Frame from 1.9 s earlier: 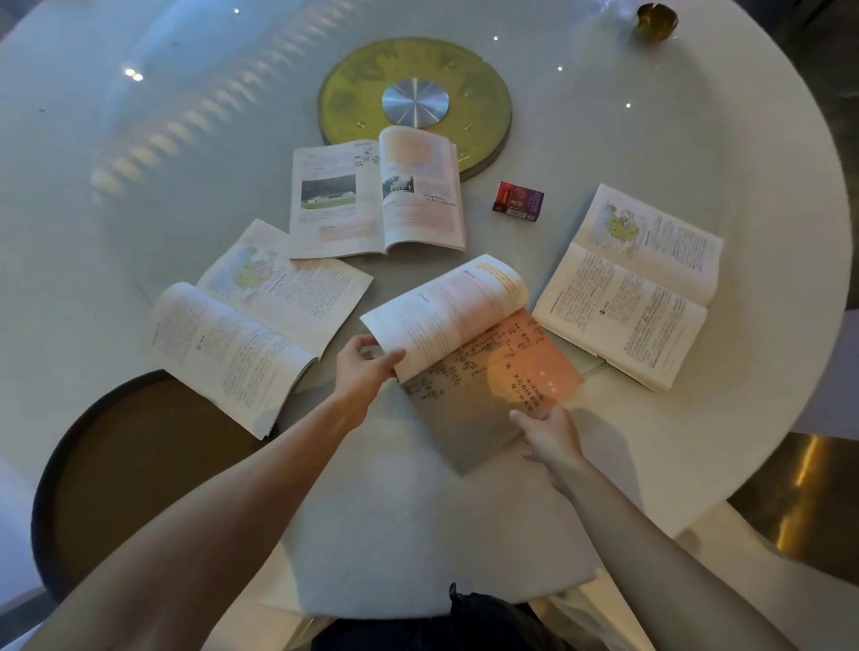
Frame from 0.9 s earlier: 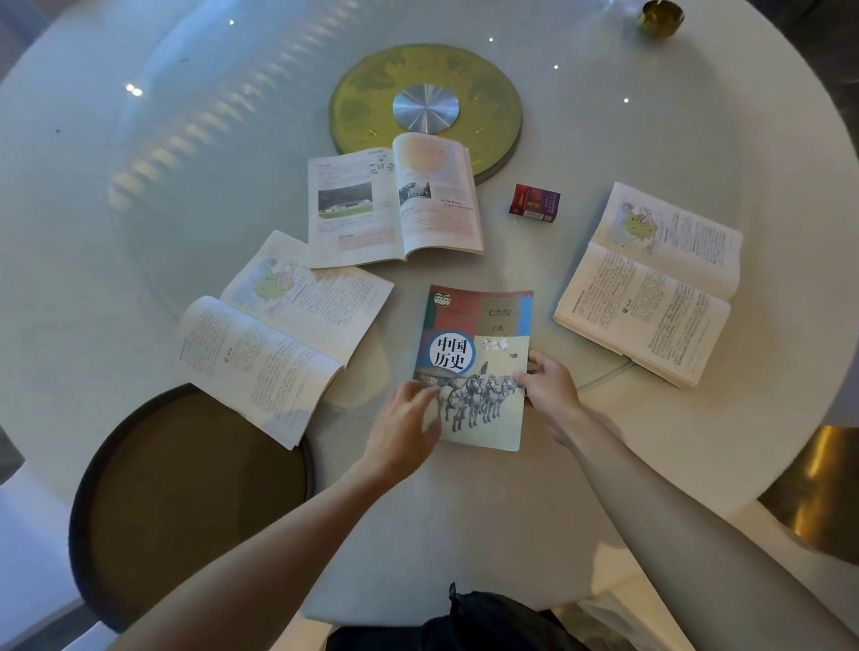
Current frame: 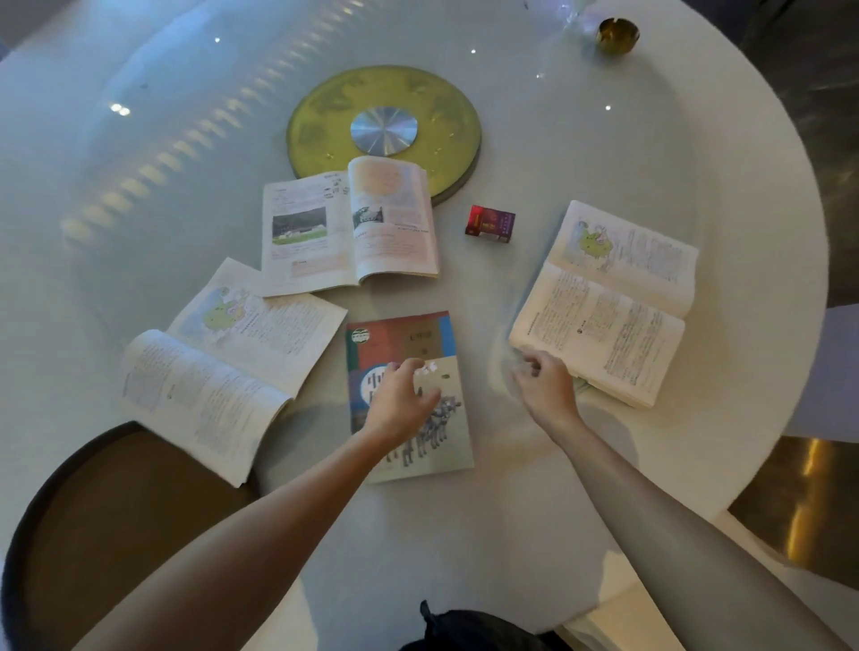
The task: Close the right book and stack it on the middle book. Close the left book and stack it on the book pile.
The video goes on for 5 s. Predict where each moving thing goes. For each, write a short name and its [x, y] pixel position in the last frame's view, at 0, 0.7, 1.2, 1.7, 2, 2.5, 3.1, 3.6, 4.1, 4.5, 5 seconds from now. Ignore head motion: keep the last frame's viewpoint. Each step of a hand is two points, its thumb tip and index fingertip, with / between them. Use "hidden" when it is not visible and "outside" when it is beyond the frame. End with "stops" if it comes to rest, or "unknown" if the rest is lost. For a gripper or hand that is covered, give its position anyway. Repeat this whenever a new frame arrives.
world history textbook with battleship cover: [611, 299] [607, 306] [592, 312] [592, 287] [579, 294] [573, 311] [545, 348] [404, 384] [405, 394] [396, 386] [396, 386]
left hand: [436, 386]/[423, 361] [527, 330]/[519, 336] [505, 301]/[508, 307] [516, 259]/[528, 285] [535, 312]/[534, 326] [546, 317]/[524, 315] [487, 337]/[484, 332] [352, 389]/[351, 379] [354, 387]/[359, 393] [269, 390]/[267, 385] [188, 448]/[170, 473]
right hand: [517, 369]/[523, 359] [646, 379]/[647, 376] [661, 358]/[673, 350] [676, 280]/[648, 293] [638, 288]/[665, 285] [632, 312]/[637, 314] [580, 370]/[578, 371] [452, 393]/[455, 399] [453, 406]/[467, 404] [370, 379]/[381, 353] [280, 428]/[241, 385]

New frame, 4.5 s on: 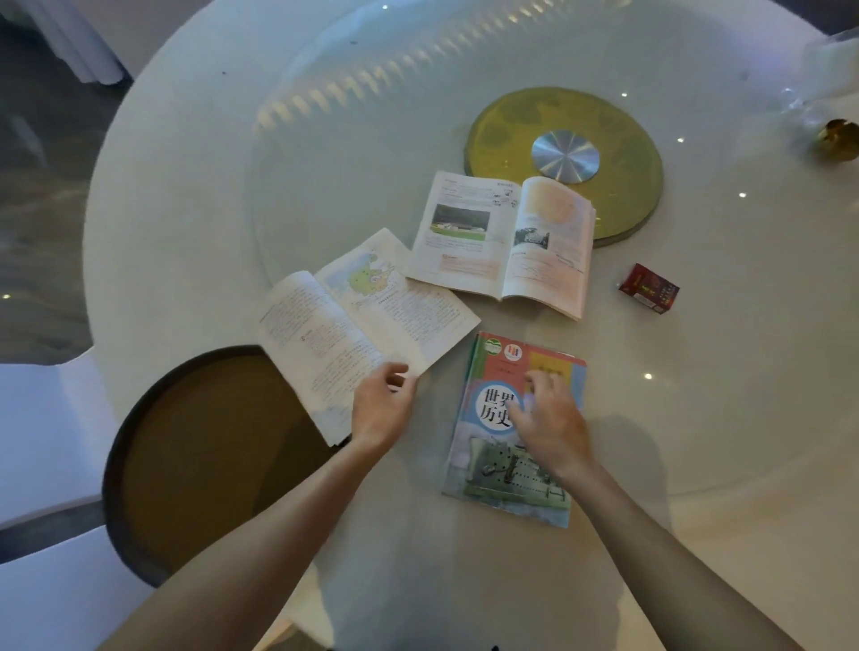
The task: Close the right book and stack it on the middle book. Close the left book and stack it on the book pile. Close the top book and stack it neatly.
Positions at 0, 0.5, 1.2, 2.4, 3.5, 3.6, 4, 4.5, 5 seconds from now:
world history book with plain beige front: [360, 329] [368, 331] [389, 325] [388, 338] [506, 426] [505, 428] [505, 428] [507, 455] [507, 455]
left hand: [405, 374]/[400, 366] [307, 394]/[277, 407] [358, 322]/[349, 325] [347, 334]/[339, 329] [465, 418]/[472, 402] [464, 417]/[473, 404] [470, 407]/[473, 409] [448, 277]/[417, 268] [440, 274]/[426, 272]
right hand: [498, 401]/[514, 379] [392, 409]/[372, 356] [410, 388]/[404, 387] [441, 356]/[440, 378] [569, 448]/[568, 456] [573, 447]/[570, 458] [574, 435]/[582, 438] [582, 300]/[587, 315] [553, 283]/[556, 289]

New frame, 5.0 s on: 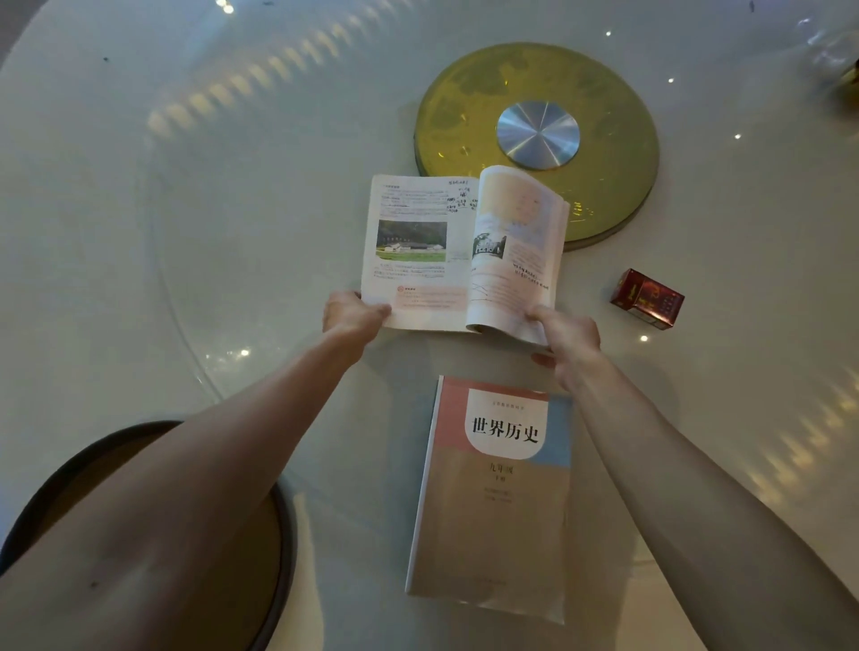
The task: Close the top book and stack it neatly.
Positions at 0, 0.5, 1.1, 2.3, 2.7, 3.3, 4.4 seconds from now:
Chinese history textbook with yellow illustrated cover: [466, 255] [457, 260] [498, 264] [512, 456] [494, 500] [494, 497] [510, 403]
left hand: [386, 306]/[371, 302] [397, 322]/[411, 294] [476, 327]/[488, 279] [450, 484]/[430, 470] [430, 524]/[423, 497] [430, 530]/[420, 505] [450, 430]/[451, 439]
right hand: [525, 309]/[530, 312] [521, 320]/[514, 302] [510, 307]/[478, 312] [598, 502]/[572, 499] [564, 543]/[567, 569] [556, 540]/[566, 545] [573, 429]/[568, 448]

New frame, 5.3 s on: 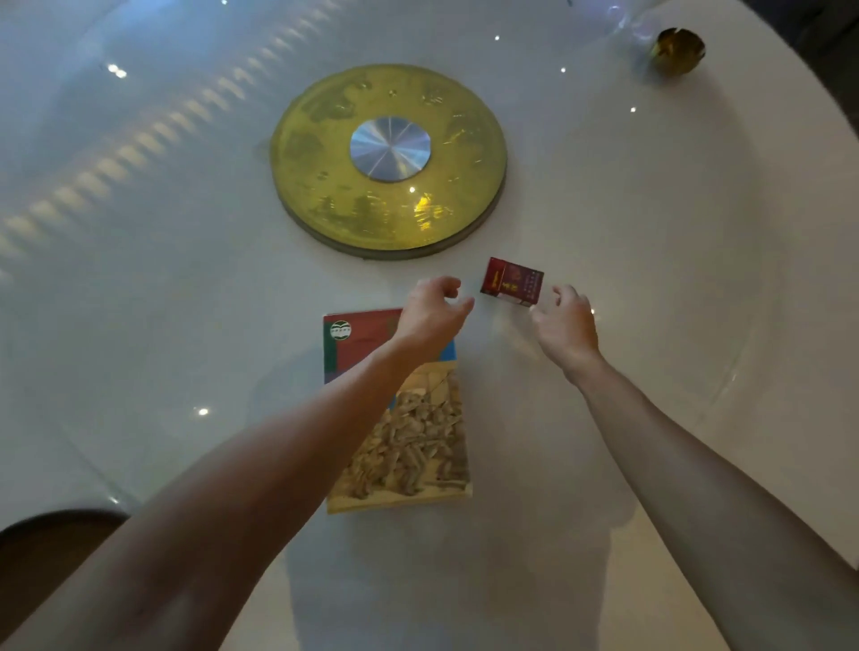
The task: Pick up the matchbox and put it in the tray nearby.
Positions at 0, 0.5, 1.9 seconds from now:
small red matchbox: [511, 281] [504, 282] [53, 536]
left hand: [470, 295]/[457, 281] [493, 302]/[491, 287] [35, 574]/[22, 570]
right hand: [533, 306]/[554, 290] [516, 308]/[522, 293] [64, 552]/[88, 546]

